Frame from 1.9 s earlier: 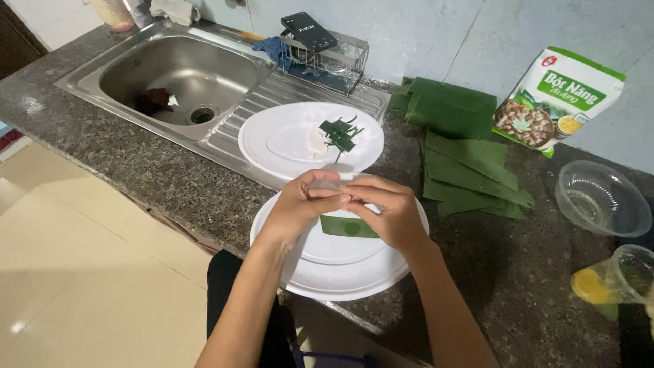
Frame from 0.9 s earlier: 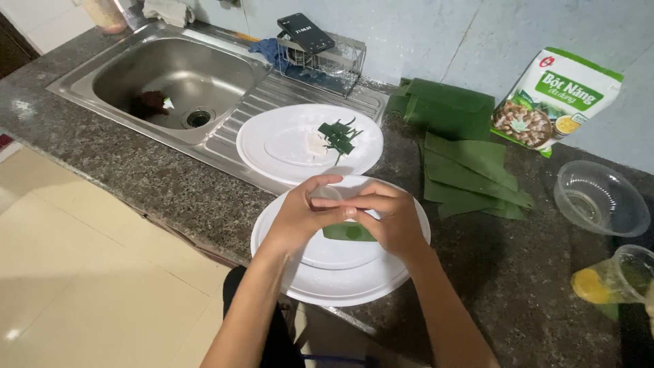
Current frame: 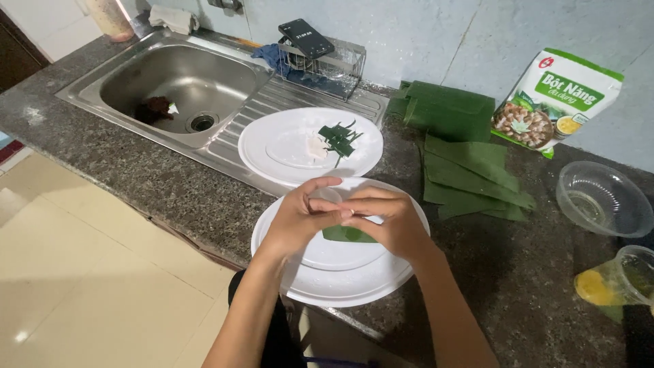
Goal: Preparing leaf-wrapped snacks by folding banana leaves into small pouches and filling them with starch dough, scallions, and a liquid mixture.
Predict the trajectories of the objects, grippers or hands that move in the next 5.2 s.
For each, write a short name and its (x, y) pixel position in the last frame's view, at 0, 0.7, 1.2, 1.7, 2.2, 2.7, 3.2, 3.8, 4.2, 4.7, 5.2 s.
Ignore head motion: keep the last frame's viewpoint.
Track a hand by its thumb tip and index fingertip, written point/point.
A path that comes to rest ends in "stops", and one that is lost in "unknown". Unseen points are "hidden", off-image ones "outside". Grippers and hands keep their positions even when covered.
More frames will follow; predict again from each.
small piece of white dough: (350, 212) (348, 204) (344, 194) (352, 204) (351, 218) (352, 217) (355, 218) (359, 223) (356, 219) (351, 203) (348, 196)
left hand: (350, 214)/(341, 182) (349, 203)/(347, 194) (346, 195)/(339, 185) (354, 204)/(345, 188) (357, 222)/(352, 195) (358, 222)/(348, 189) (359, 217)/(347, 185) (363, 218)/(352, 185) (358, 217)/(353, 190) (353, 207)/(348, 197) (357, 204)/(350, 192)
right hand: (342, 221)/(334, 205) (350, 207)/(346, 199) (349, 205)/(343, 182) (348, 210)/(342, 193) (349, 219)/(345, 215) (347, 217)/(341, 210) (346, 218)/(341, 208) (357, 215)/(346, 209) (358, 211)/(351, 203) (355, 206)/(349, 198) (350, 205)/(348, 185)

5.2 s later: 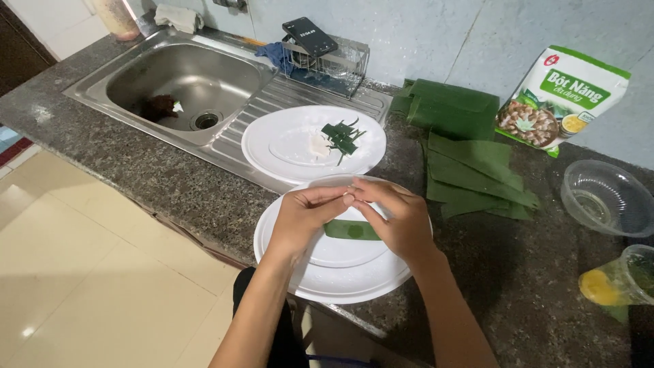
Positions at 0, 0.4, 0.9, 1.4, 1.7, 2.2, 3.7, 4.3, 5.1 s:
small piece of white dough: (349, 192) (356, 207) (358, 209) (359, 211) (360, 212) (352, 205) hidden (360, 209) (353, 226)
left hand: (358, 200)/(352, 189) (356, 210)/(346, 188) (362, 217)/(351, 190) (363, 218)/(354, 187) (359, 214)/(350, 190) (351, 212)/(345, 193) (364, 217)/(352, 189) (364, 216)/(355, 189) (329, 228)/(333, 222)
right hand: (351, 202)/(350, 181) (351, 208)/(344, 197) (350, 214)/(343, 207) (353, 212)/(346, 206) (354, 218)/(347, 205) (358, 211)/(356, 197) (352, 211)/(347, 206) (352, 213)/(344, 204) (361, 227)/(353, 220)

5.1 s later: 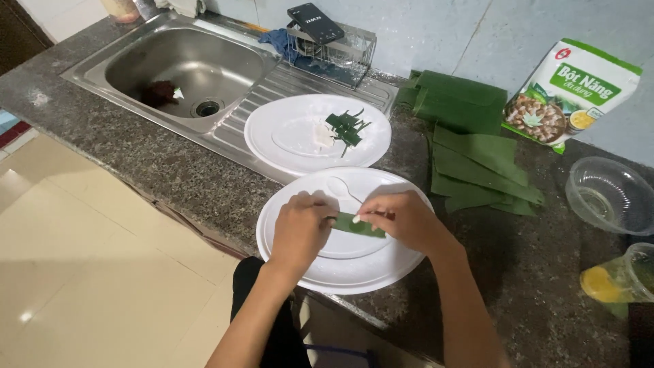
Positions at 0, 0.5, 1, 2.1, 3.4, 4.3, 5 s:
banana leaf strip: (357, 224) (353, 227) (346, 225) (349, 229) (348, 225) (348, 227) (342, 223)
white plastic spoon: (347, 192) (347, 192) (347, 192) hidden (362, 217) (363, 220) (361, 222)
left hand: (332, 220)/(336, 213) (327, 223)/(338, 213) (327, 223)/(337, 213) (325, 224)/(340, 215) (329, 247)/(342, 238) stops
right hand: (365, 219)/(357, 213) (354, 222)/(351, 220) (352, 230)/(349, 226) (356, 195)/(343, 179) (382, 235)/(353, 225) (385, 240)/(356, 228) (378, 239)/(356, 232)

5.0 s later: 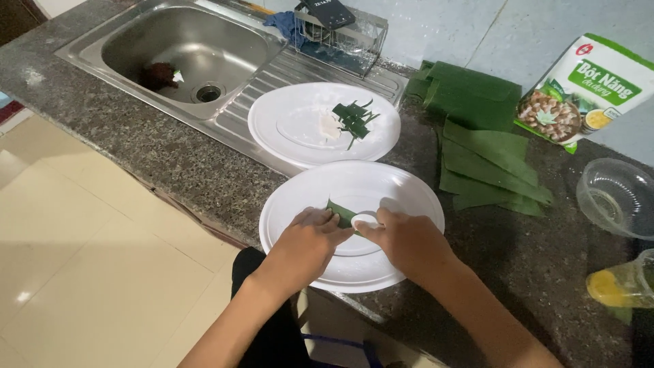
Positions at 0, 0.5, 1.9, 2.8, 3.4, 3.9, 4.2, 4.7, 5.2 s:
white plastic spoon: (371, 220) (372, 220) (370, 223) (372, 221) (366, 225) (368, 226) (367, 227) (366, 223) (401, 220)
left hand: (333, 242)/(350, 235) (331, 237)/(342, 223) stops
right hand: (385, 236)/(361, 227) (393, 237)/(366, 225) (393, 244)/(363, 228) (395, 239)/(364, 222) (383, 236)/(360, 231) (389, 241)/(365, 232) (386, 247)/(363, 237) (381, 236)/(361, 228) (390, 218)/(372, 202)

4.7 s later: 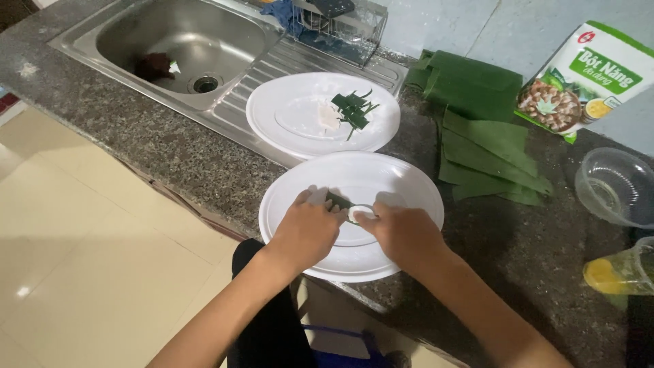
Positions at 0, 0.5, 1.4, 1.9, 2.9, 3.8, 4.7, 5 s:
banana leaf strip: (345, 206) (358, 216) stops
white plastic spoon: (366, 214) (400, 210) (479, 200) (373, 167) (353, 208) (356, 217) (417, 181) (393, 186)
clear plastic cup with yellow filling: (621, 272) (621, 272) (469, 165) (327, 176) (343, 201) (346, 200) (220, 129) (216, 129)
left hand: (332, 226)/(343, 215) (337, 226)/(345, 217) (406, 224)/(390, 142) (354, 194)/(326, 136) (362, 203)/(337, 161) (362, 202)/(338, 159) (253, 144)/(213, 135) (249, 147)/(195, 114)
right hand: (380, 227)/(360, 219) (389, 208)/(372, 192) (491, 215)/(484, 193) (408, 195)/(387, 155) (366, 218)/(351, 202) (365, 229)/(356, 213) (450, 176)/(436, 180) (414, 184)/(408, 181)

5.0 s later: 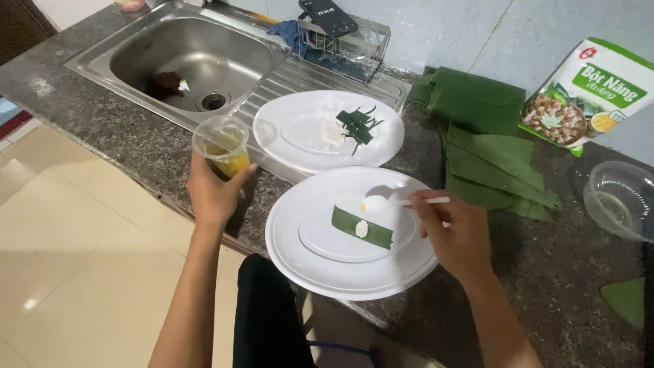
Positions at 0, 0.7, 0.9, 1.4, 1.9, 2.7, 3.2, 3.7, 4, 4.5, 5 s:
banana leaf strip: (362, 228) (367, 226) (367, 227) (372, 228) (371, 228) (369, 197) (366, 219) (367, 216) (367, 218) (370, 222) (371, 225)
small piece of white dough: (362, 229) (362, 229) (362, 229) (362, 229) (363, 228) (363, 196) (362, 202) hidden hidden hidden hidden
white plastic spoon: (399, 202) (390, 225) (390, 226) (408, 220) (425, 217) hidden hidden hidden hidden hidden hidden
left hand: (256, 164)/(204, 133) (355, 249)/(368, 223) (355, 248)/(364, 224) (355, 243)/(368, 222) (348, 232)/(348, 222) (353, 206)/(355, 197) (345, 205)/(355, 206) (346, 198)/(357, 200) (359, 207)/(359, 201) (363, 214)/(361, 209) (368, 219)/(358, 202)
right hand: (420, 200)/(414, 197) (398, 231)/(397, 224) (398, 232)/(395, 226) (419, 225)/(417, 219) (427, 219)/(429, 213) (377, 185)/(371, 189) (379, 197)/(363, 191) (379, 204)/(361, 199) (389, 202)/(370, 196) (376, 201)/(373, 209) (371, 201)/(367, 208)

